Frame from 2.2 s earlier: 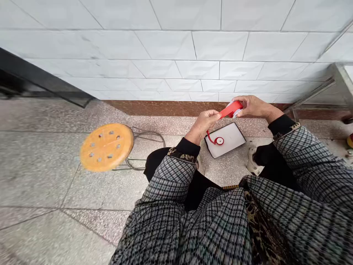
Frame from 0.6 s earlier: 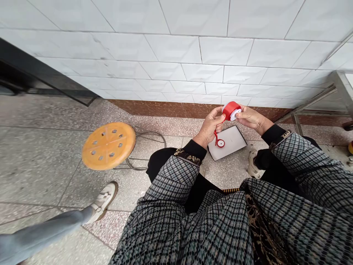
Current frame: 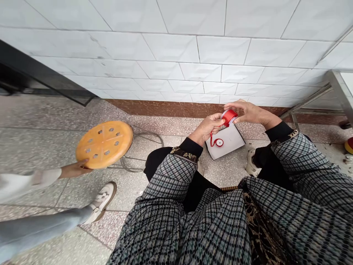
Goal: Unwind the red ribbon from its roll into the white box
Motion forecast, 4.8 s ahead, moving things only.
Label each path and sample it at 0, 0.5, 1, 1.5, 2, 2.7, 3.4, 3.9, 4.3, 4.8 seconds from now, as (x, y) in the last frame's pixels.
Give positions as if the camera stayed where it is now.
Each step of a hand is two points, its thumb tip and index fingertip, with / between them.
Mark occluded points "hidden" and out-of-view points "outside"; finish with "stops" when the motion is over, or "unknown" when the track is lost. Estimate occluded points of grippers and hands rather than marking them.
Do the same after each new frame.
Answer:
red ribbon roll on white spool: (229, 117) (237, 116) (238, 115) (238, 114) (235, 114) (233, 112) (231, 115) (236, 116) (237, 117) (238, 114)
right hand: (231, 125)/(224, 111) (236, 124)/(232, 116) (237, 123)/(232, 113) (238, 122)/(233, 111) (238, 120)/(231, 108) (238, 116)/(230, 108) (235, 120)/(226, 112) (235, 124)/(230, 115) (237, 125)/(232, 115) (239, 121)/(234, 111)

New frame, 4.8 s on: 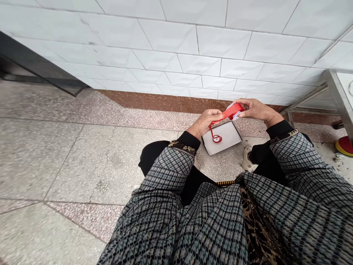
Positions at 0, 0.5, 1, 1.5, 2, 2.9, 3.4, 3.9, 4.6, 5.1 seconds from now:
red ribbon roll on white spool: (236, 110) (238, 106) (233, 105) (231, 105) (228, 103) (235, 106) (232, 104) (234, 103) (232, 104) (227, 107)
left hand: (230, 116)/(221, 119) (226, 107)/(223, 118) (229, 109)/(225, 120) (227, 108)/(223, 119) (226, 108)/(223, 103) (225, 112)/(219, 115) (227, 110)/(225, 118) (223, 104)/(219, 117) (228, 108)/(223, 115) (226, 109)/(221, 109)
right hand: (237, 118)/(232, 107) (240, 110)/(235, 101) (238, 106)/(232, 102) (237, 105)/(233, 103) (234, 104)/(229, 100) (234, 114)/(231, 104) (233, 109)/(227, 101) (235, 109)/(230, 102) (237, 108)/(231, 101) (230, 110)/(225, 107)

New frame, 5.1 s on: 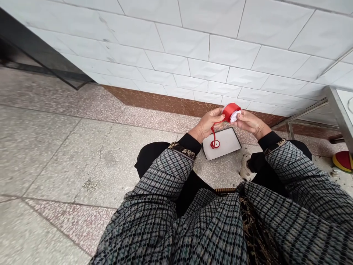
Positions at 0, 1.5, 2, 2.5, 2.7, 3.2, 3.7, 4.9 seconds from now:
left hand: (231, 115)/(225, 114) (229, 108)/(227, 119) (231, 112)/(228, 124) (231, 116)/(224, 115) (232, 116)/(227, 111) (231, 123)/(226, 120) (230, 116)/(222, 118) (231, 117)/(227, 122)
right hand: (235, 115)/(230, 113) (241, 119)/(234, 108) (240, 116)/(233, 109) (239, 116)/(232, 108) (239, 116)/(232, 109) (232, 128)/(226, 113) (233, 121)/(231, 106) (239, 117)/(232, 108)

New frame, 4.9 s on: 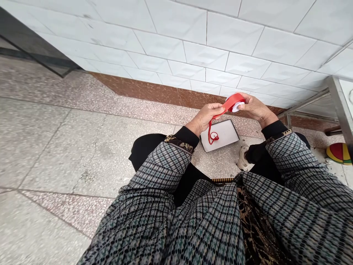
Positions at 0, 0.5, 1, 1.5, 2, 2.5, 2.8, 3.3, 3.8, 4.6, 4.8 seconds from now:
red ribbon roll on white spool: (236, 102) (240, 99) (240, 99) (234, 101) (230, 106) (235, 107) (238, 103) (239, 99) (234, 101) (232, 111) (235, 109)
left hand: (229, 108)/(225, 113) (227, 101)/(223, 112) (228, 101)/(223, 113) (233, 103)/(225, 111) (229, 107)/(223, 108) (227, 109)/(221, 111) (228, 107)/(222, 113) (227, 104)/(224, 115) (231, 104)/(226, 105) (226, 112)/(224, 110) (226, 111)/(219, 113)
right hand: (238, 107)/(231, 98) (243, 102)/(237, 96) (242, 102)/(237, 96) (239, 103)/(233, 101) (233, 110)/(227, 104) (234, 114)/(232, 102) (239, 107)/(235, 98) (243, 100)/(238, 98) (239, 101)/(235, 99) (231, 119)/(229, 109) (234, 116)/(231, 106)

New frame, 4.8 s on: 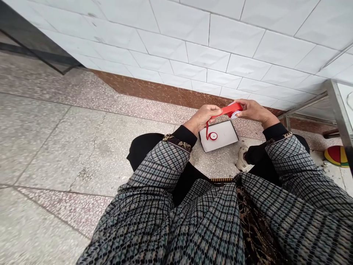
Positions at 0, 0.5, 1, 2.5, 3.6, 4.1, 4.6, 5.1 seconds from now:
red ribbon roll on white spool: (235, 110) (235, 109) (235, 106) (233, 104) (241, 101) (244, 98) (241, 96) (238, 98)
left hand: (226, 112)/(219, 113) (223, 105)/(216, 110) (225, 107)/(219, 112) (234, 102)/(227, 105) (234, 100)/(224, 107) (233, 100)/(222, 108) (235, 100)/(228, 109) (234, 102)/(229, 104)
right hand: (234, 117)/(231, 107) (235, 113)/(231, 104) (237, 109)/(231, 102) (234, 110)/(229, 101) (240, 107)/(237, 99) (247, 101)/(239, 97) (246, 98)/(238, 96) (245, 98)/(238, 99)

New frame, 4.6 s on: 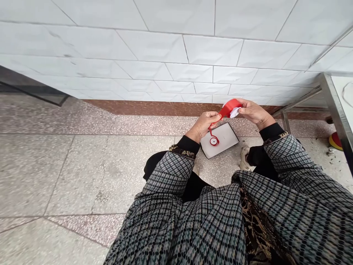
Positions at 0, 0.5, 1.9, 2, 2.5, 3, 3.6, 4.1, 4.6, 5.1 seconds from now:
red ribbon roll on white spool: (232, 108) (230, 109) (234, 112) (236, 109) (236, 108) (231, 110) (231, 109) (226, 112) (232, 112) (231, 114)
left hand: (227, 114)/(221, 121) (227, 115)/(222, 115) (224, 115)/(219, 121) (224, 114)/(219, 122) (222, 107)/(219, 120) (229, 112)/(223, 125) (228, 114)/(223, 115) (224, 114)/(221, 114) (224, 113)/(220, 114) (224, 115)/(212, 119)
right hand: (238, 111)/(229, 106) (236, 111)/(230, 109) (234, 117)/(231, 108) (235, 115)/(232, 107) (237, 111)/(232, 105) (236, 112)/(230, 107) (237, 112)/(227, 105) (230, 116)/(224, 111) (231, 120)/(227, 108) (232, 121)/(227, 110)

